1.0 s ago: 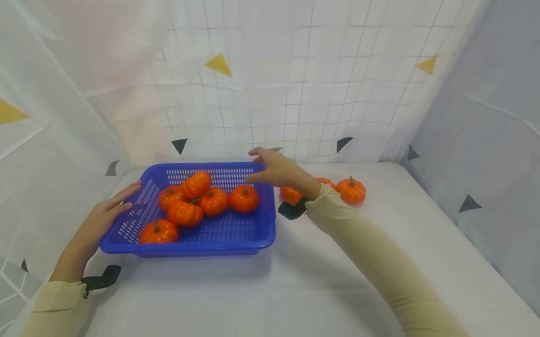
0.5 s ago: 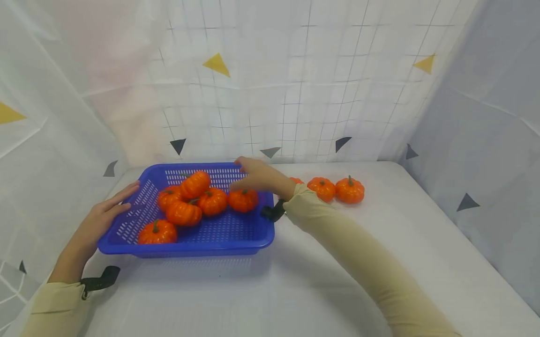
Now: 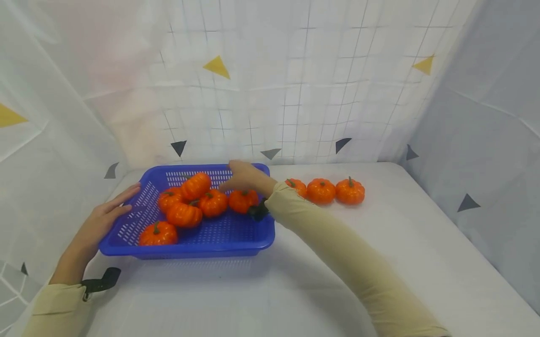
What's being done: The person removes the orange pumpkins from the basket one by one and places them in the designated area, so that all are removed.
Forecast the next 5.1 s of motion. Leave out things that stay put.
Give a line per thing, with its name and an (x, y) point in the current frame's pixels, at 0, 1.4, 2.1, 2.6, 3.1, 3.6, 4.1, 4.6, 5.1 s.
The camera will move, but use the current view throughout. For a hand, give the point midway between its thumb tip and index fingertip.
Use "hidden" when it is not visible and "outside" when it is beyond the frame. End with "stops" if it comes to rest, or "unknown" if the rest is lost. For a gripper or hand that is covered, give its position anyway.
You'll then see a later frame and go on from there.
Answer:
small orange pumpkin: (243, 201) (234, 192) (248, 178) (266, 178) (277, 180) (286, 186) (293, 192) (294, 201) (296, 208)
right hand: (229, 178) (235, 192) (250, 179) (267, 176) (278, 177) (290, 185) (296, 193) (299, 199) (302, 207)

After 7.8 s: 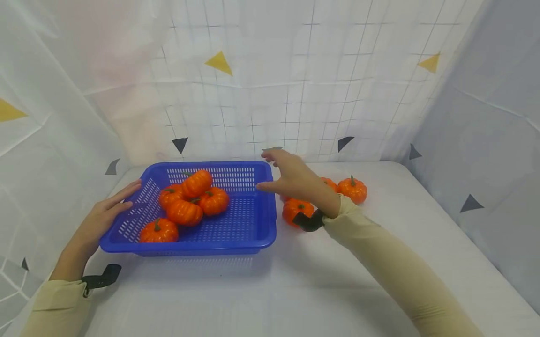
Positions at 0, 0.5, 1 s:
right hand: (264, 172) (230, 172) unknown

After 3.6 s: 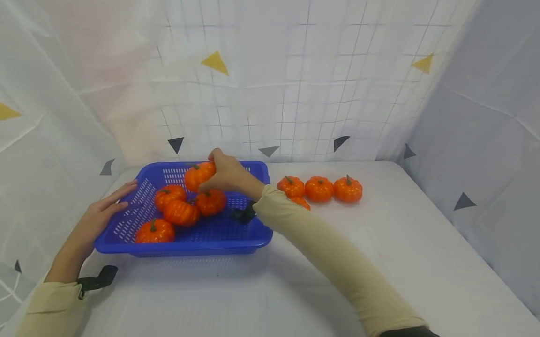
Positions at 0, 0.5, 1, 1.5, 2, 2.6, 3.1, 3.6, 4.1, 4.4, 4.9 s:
small orange pumpkin: (201, 177) (214, 177) (232, 175) (245, 177) (271, 184) (300, 190) (316, 195) (325, 204) (327, 209) stops
right hand: (209, 177) (221, 179) (240, 177) (254, 179) (281, 185) (311, 190) (325, 196) (333, 203) (335, 210) stops

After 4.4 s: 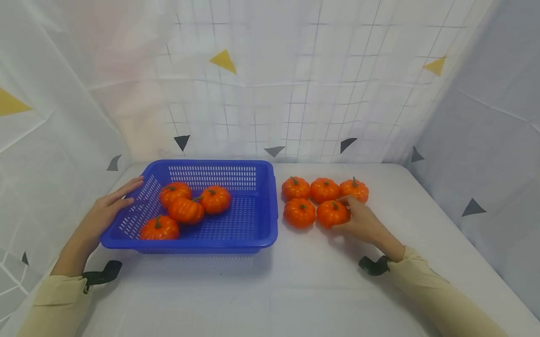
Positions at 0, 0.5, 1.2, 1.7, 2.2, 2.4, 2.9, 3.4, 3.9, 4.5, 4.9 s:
right hand: (339, 215) (337, 214) (297, 188) (250, 179) (230, 184) (224, 187) (215, 192) (215, 194) (216, 197) (220, 197) (221, 195)

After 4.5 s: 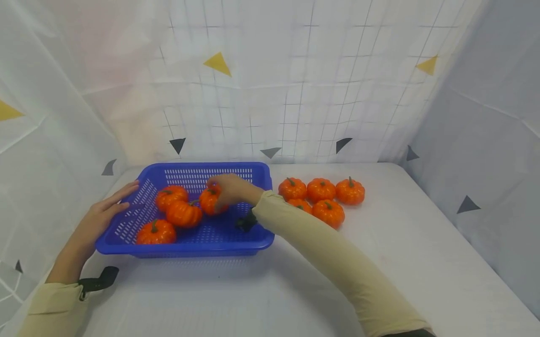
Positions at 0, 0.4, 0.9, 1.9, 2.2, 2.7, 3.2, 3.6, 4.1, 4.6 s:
small orange pumpkin: (213, 200) (216, 196) (218, 196) (230, 193) (240, 191) (255, 186) (276, 183) (298, 184) (319, 187) (343, 191)
right hand: (216, 199) (218, 197) (219, 195) (234, 191) (243, 190) (260, 184) (278, 180) (302, 182) (324, 184) (347, 189)

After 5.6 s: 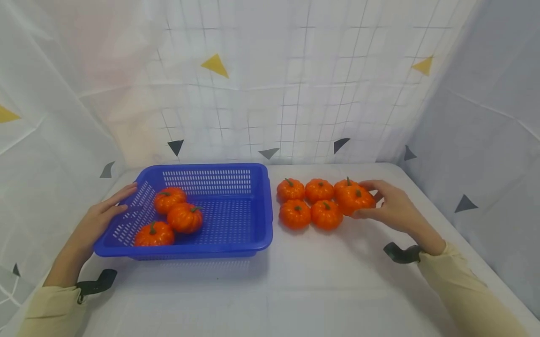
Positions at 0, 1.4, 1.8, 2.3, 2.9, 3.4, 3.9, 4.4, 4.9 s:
small orange pumpkin: (356, 201) (358, 213) stops
right hand: (362, 200) (364, 213) (364, 212) (367, 213) (360, 197) (316, 188) (282, 183) (253, 182) (225, 185)

